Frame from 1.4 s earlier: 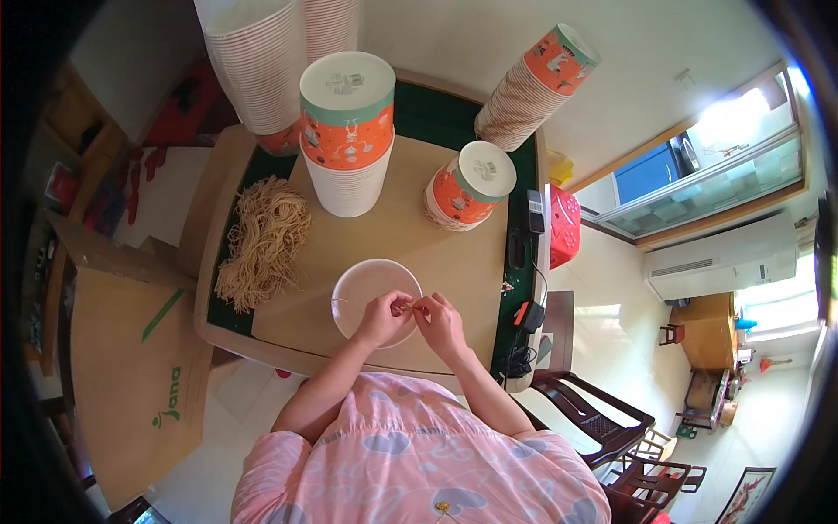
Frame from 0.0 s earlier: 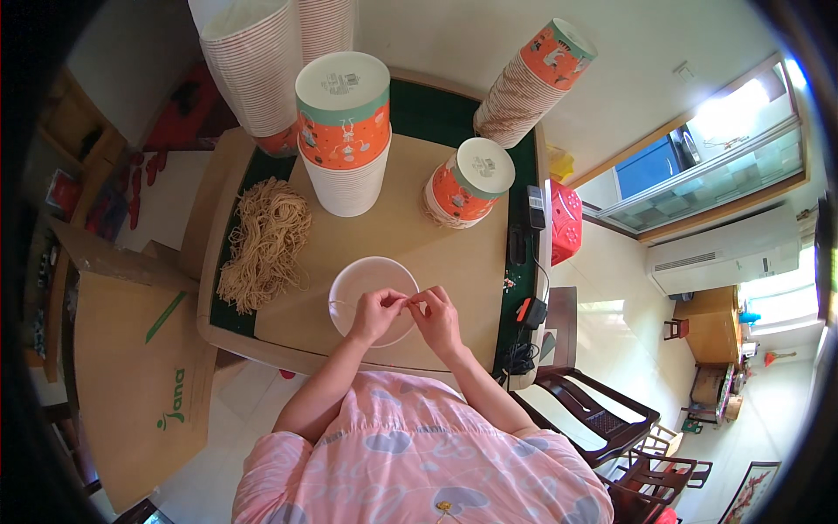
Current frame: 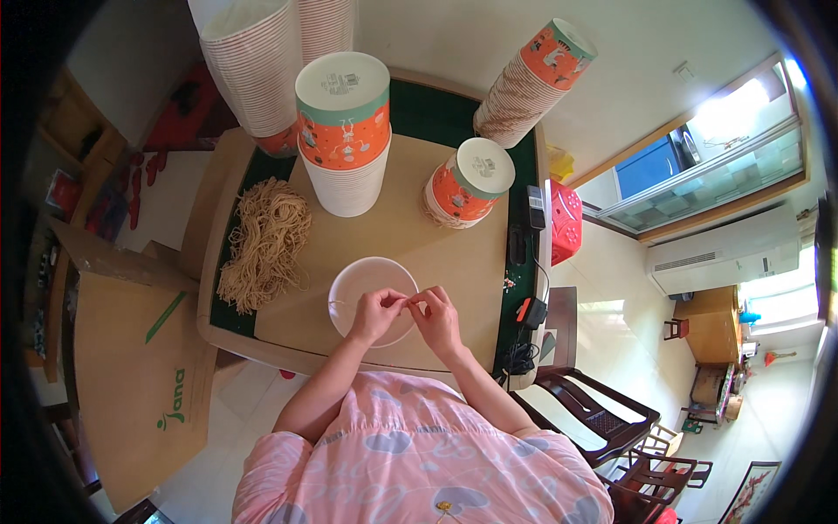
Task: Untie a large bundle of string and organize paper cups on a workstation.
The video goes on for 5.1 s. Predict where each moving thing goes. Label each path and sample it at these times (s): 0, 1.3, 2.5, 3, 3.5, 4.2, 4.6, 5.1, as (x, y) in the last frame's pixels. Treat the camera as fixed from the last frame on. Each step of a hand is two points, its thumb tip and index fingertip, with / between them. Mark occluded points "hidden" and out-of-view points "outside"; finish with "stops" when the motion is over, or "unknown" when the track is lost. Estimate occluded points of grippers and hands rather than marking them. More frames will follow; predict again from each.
orange and green paper cup: (373, 300) (372, 303) (373, 302) (379, 304) (387, 314) (400, 316) (418, 299) (516, 172)
piece of tan string: (405, 303) (405, 303) (427, 312) (436, 316) (380, 265) (379, 272) (373, 271) hidden
left hand: (403, 300)/(407, 300) (402, 291)/(402, 295) (425, 314)/(422, 317) (439, 328)/(435, 329) (355, 266)/(353, 269) (379, 278)/(379, 273) (376, 276)/(371, 270) (368, 292)/(374, 294)
right hand: (412, 305)/(415, 300) (413, 300)/(416, 298) (425, 309)/(426, 304) (428, 308)/(432, 303) (419, 272)/(420, 270) (423, 286)/(415, 280) (465, 280)/(461, 276) (548, 204)/(560, 193)

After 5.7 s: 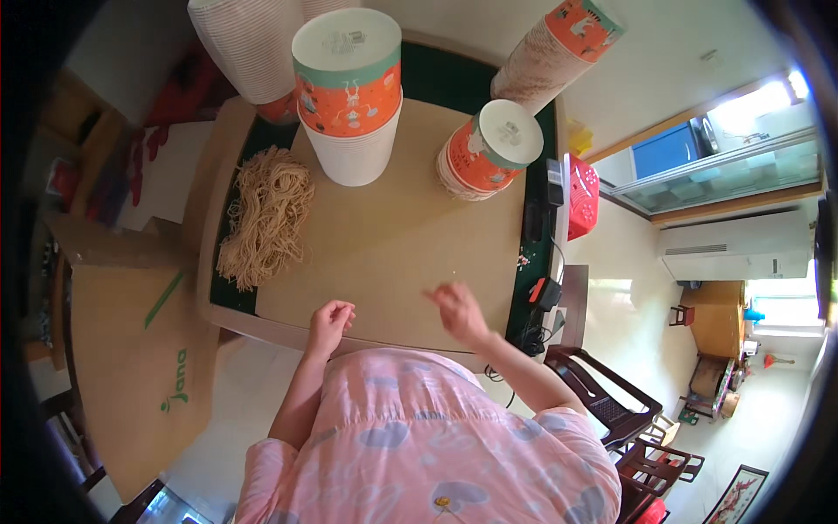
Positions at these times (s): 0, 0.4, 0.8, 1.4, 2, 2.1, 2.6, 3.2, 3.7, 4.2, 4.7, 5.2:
orange and green paper cup: (347, 72) (347, 72) (347, 72) (347, 72) (347, 72) (347, 72) (347, 78) (349, 79) (355, 53) (350, 191) (400, 249) (396, 256)
left hand: (347, 309)/(351, 309) (360, 311)/(363, 311) (354, 309)/(358, 309) (360, 285)/(364, 286) (326, 186)/(330, 185) (317, 176)/(320, 175) (295, 129)/(296, 133) (297, 123)/(298, 128) (288, 103)/(290, 107) (282, 137)/(282, 133) (305, 262)/(303, 260) (382, 350)/(379, 346)
right hand: (445, 308)/(430, 291) (422, 355)/(400, 345) (456, 301)/(445, 275) (503, 267)/(514, 262) (510, 180)/(505, 152) (506, 175)/(501, 148) (406, 110)/(404, 113) (406, 110)/(404, 116) (411, 89)/(405, 95) (442, 147)/(434, 135) (432, 295)/(430, 288) (408, 335)/(402, 333)

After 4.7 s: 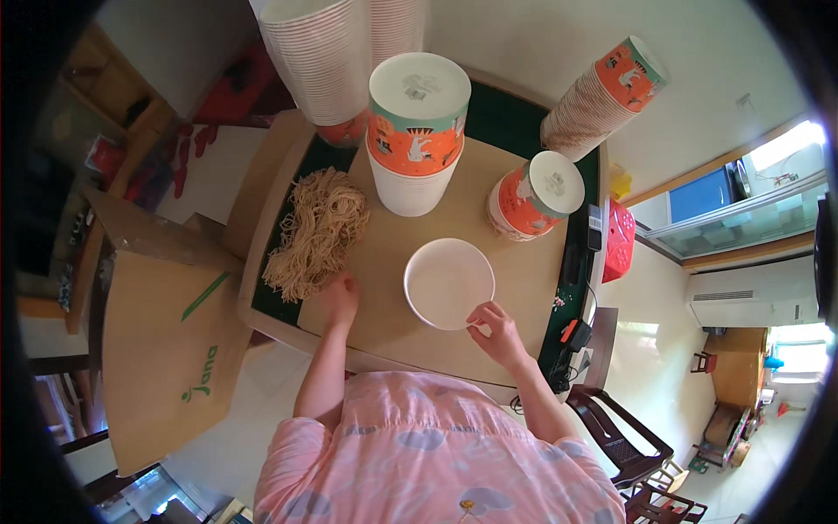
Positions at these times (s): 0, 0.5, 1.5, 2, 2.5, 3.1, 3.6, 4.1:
orange and green paper cup: (449, 283) (444, 290) (444, 290) (447, 293) (428, 277) stops
piece of tan string: hidden (382, 320) (429, 356) (439, 369) (444, 365) (451, 358) stops
left hand: (351, 282)/(349, 280) (417, 374)/(414, 371) (359, 377)/(356, 376) (401, 300)/(409, 295) (428, 310)/(436, 299) (438, 316)/(450, 304) (439, 313)/(450, 302) (456, 309)/(462, 307)
right hand: (472, 328)/(471, 321) (444, 364)/(439, 360) (504, 324)/(492, 332) (465, 344)/(457, 351) (444, 316)/(436, 314) (447, 315)/(442, 311) (448, 315)/(442, 307) (464, 311)/(458, 304)

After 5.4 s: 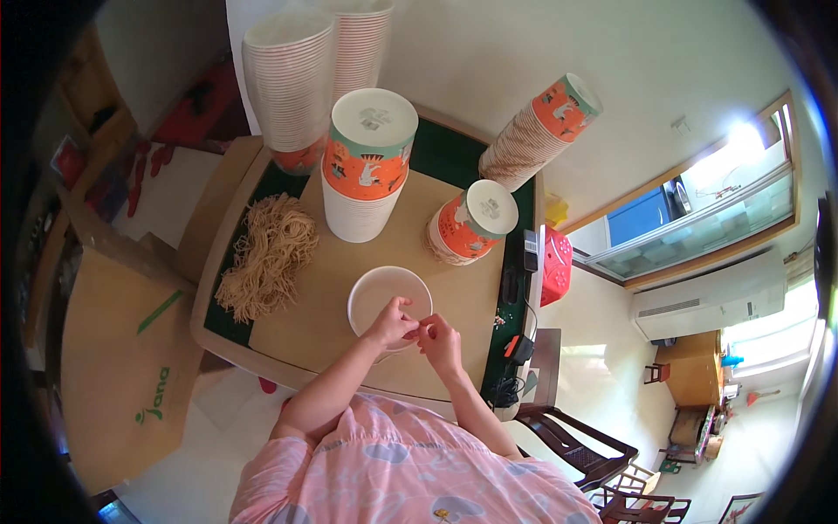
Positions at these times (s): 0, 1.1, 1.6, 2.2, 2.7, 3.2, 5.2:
piece of tan string: (406, 341) (409, 331) (408, 331) (410, 334) (388, 353) (398, 338) (410, 327)
left hand: (415, 322)/(410, 304) (425, 324)/(420, 324) (423, 324)/(419, 323) (418, 317)/(412, 331) (411, 321)/(409, 330) stops
right hand: (422, 327)/(422, 327) (431, 323)/(433, 316) (432, 320)/(434, 323) (428, 328)/(432, 326) (406, 337)/(409, 333) (411, 333)/(413, 330) (419, 325)/(414, 326)

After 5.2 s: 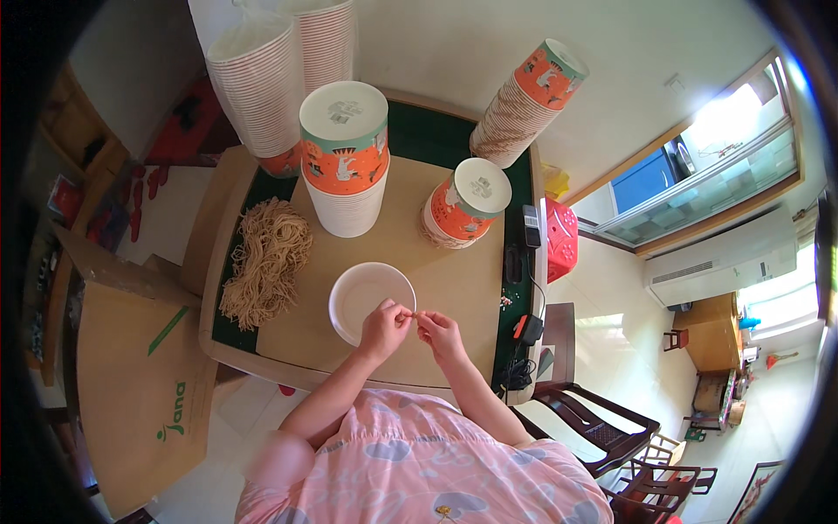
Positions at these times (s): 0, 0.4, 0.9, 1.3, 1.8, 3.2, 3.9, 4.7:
piece of tan string: (411, 317) (411, 316) (385, 338) (385, 339) (394, 328) (383, 349) (386, 344) (420, 327)
left hand: (410, 318)/(407, 317) (409, 316)/(404, 318) (397, 309)/(396, 312) (393, 307)/(394, 307) (403, 313)/(402, 310) (393, 311)/(394, 310) (399, 305)/(398, 309) (426, 341)/(420, 347)
right hand: (421, 315)/(416, 315) (418, 316)/(415, 316) (409, 318)/(409, 311) (406, 318)/(407, 314) (410, 317)/(409, 314) (402, 314)/(404, 312) (407, 311)/(409, 309) (412, 317)/(413, 314)

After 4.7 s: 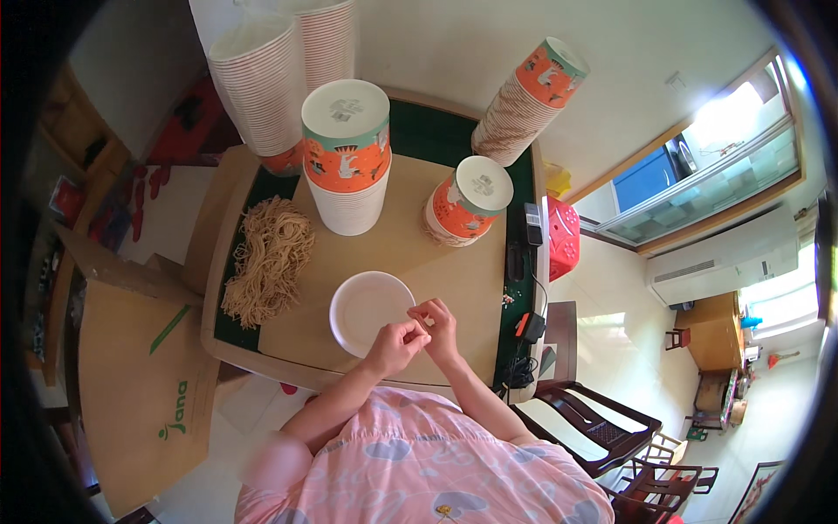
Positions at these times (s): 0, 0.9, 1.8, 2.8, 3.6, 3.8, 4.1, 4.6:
orange and green paper cup: (372, 313) (407, 297) (407, 301) (392, 290) (383, 285) (388, 280) stops
piece of tan string: (422, 325) (398, 287) (384, 340) (392, 332) (387, 302) (392, 296) stops
left hand: (428, 338)/(422, 344) (381, 317)/(390, 306) (366, 342)/(368, 339) (398, 315)/(395, 311) (405, 308)/(400, 304) (407, 304)/(406, 300) (410, 304)/(410, 297) (417, 306)/(417, 299)
right hand: (414, 314)/(415, 311) (417, 274)/(412, 263) (447, 342)/(437, 348) (425, 362)/(417, 350) (410, 320)/(410, 316) (418, 315)/(419, 309) (421, 315)/(423, 312) (425, 308)/(429, 304)

